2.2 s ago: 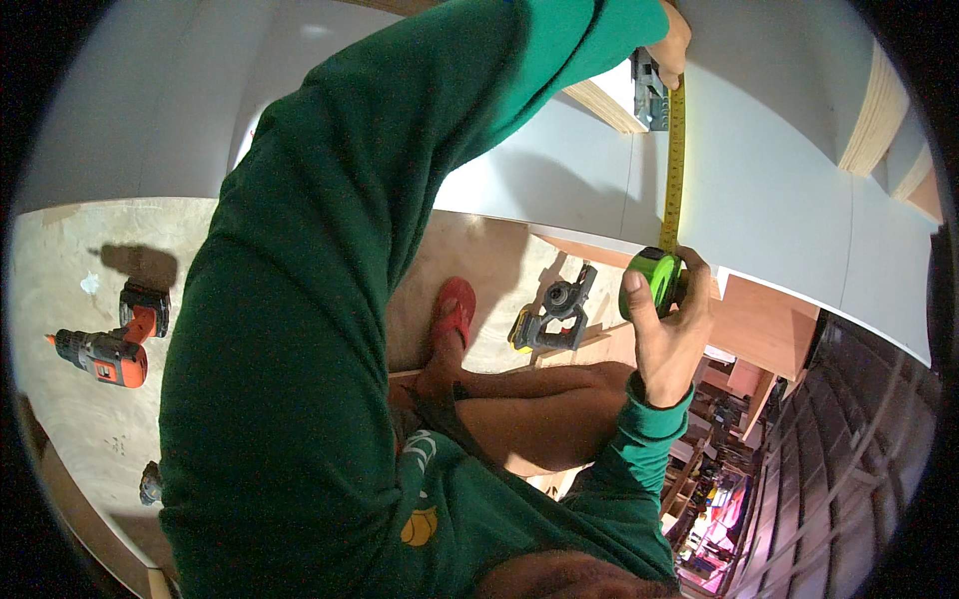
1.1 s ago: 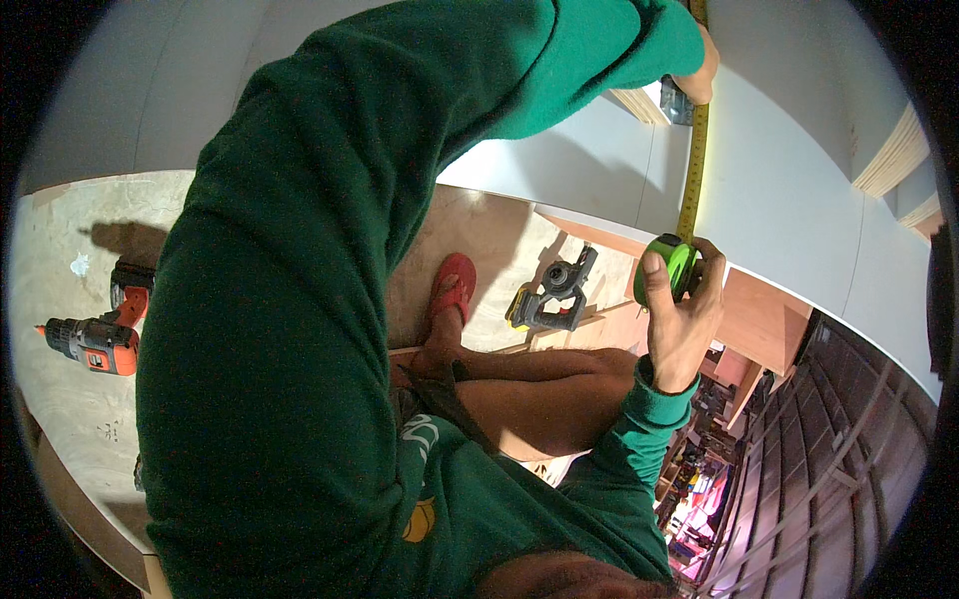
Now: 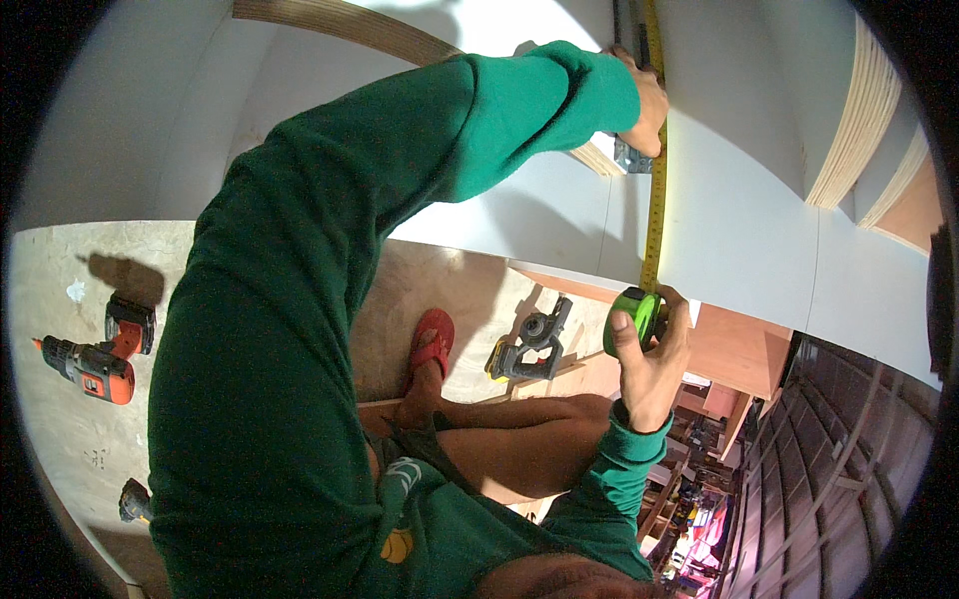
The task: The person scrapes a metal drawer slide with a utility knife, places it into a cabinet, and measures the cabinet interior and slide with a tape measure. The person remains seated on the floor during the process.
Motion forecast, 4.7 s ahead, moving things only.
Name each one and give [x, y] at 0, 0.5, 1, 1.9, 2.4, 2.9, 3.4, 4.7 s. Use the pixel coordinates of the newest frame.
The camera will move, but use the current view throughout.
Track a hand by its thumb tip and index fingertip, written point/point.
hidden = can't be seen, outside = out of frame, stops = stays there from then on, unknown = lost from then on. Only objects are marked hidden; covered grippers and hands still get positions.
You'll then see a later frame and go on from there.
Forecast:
left hand: [646, 152]/[636, 95] [643, 152]/[636, 93] [643, 148]/[626, 117] [643, 156]/[634, 123] [644, 154]/[638, 122] stops
right hand: [616, 312]/[651, 291] [619, 307]/[655, 290] [623, 304]/[654, 288] [622, 297]/[655, 287] [623, 297]/[655, 288] [622, 297]/[656, 288] [624, 296]/[654, 288] [626, 290]/[655, 283]

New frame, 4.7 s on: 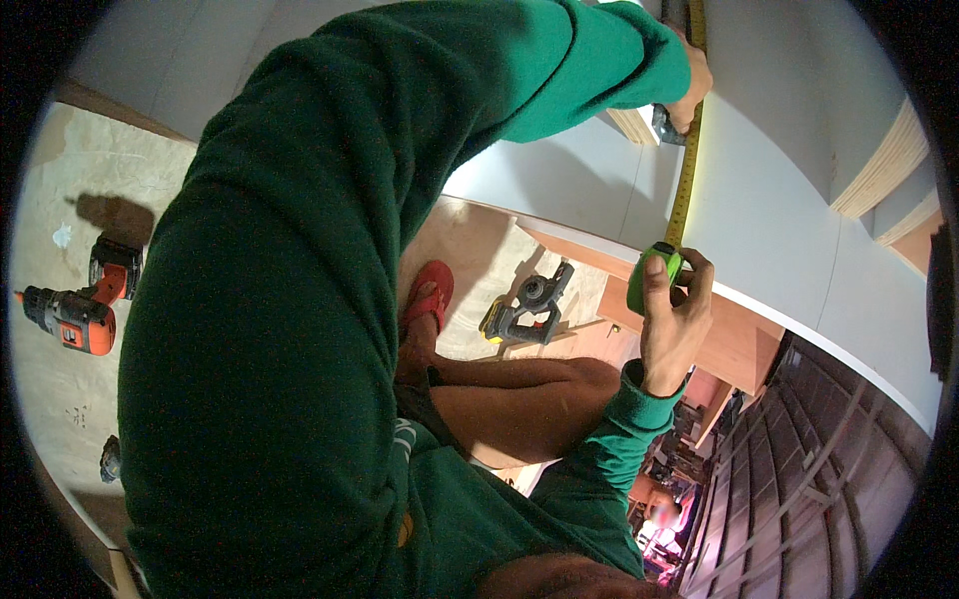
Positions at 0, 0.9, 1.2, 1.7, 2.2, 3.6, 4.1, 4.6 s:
green tape measure: [655, 279] [655, 271] [655, 270] [653, 267] [651, 268] [650, 267] [655, 282] [655, 320]
left hand: [675, 125]/[674, 96] [675, 121]/[676, 91] [675, 119]/[675, 91] [673, 117]/[671, 89] [671, 116]/[667, 85] [670, 116]/[664, 80] [694, 101]/[683, 73] [761, 105]/[747, 113]
right hand: [650, 253]/[675, 252] [654, 246]/[674, 248] [653, 244]/[674, 247] [651, 244]/[671, 246] [649, 244]/[671, 244] [654, 244]/[671, 245] [664, 265]/[672, 252] [664, 341]/[676, 275]

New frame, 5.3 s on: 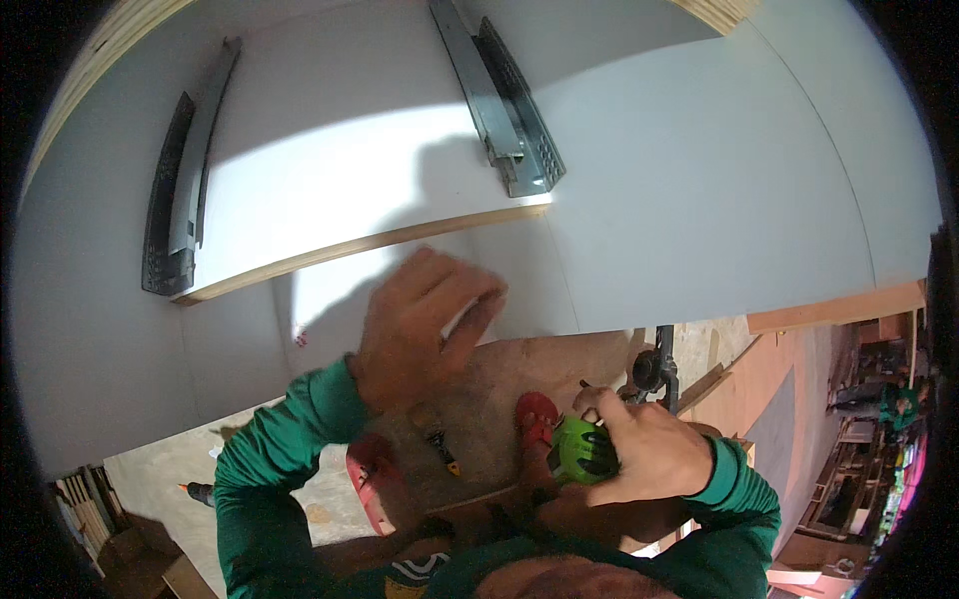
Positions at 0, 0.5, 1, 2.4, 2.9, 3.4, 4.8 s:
green tape measure: [581, 451] [564, 443] [556, 443] [506, 384] hidden hidden hidden
left hand: [492, 308]/[492, 286] [520, 216]/[528, 175] [523, 200]/[523, 179] [353, 467]/[353, 463] [288, 555]/[293, 558] [268, 541]/[274, 547] [318, 582]/[301, 593]
right hand: [576, 494]/[590, 400] [563, 480]/[557, 388] [565, 450]/[544, 388] [511, 401]/[489, 361] [458, 372]/[448, 343] [436, 394]/[431, 367] [352, 416]/[355, 415]

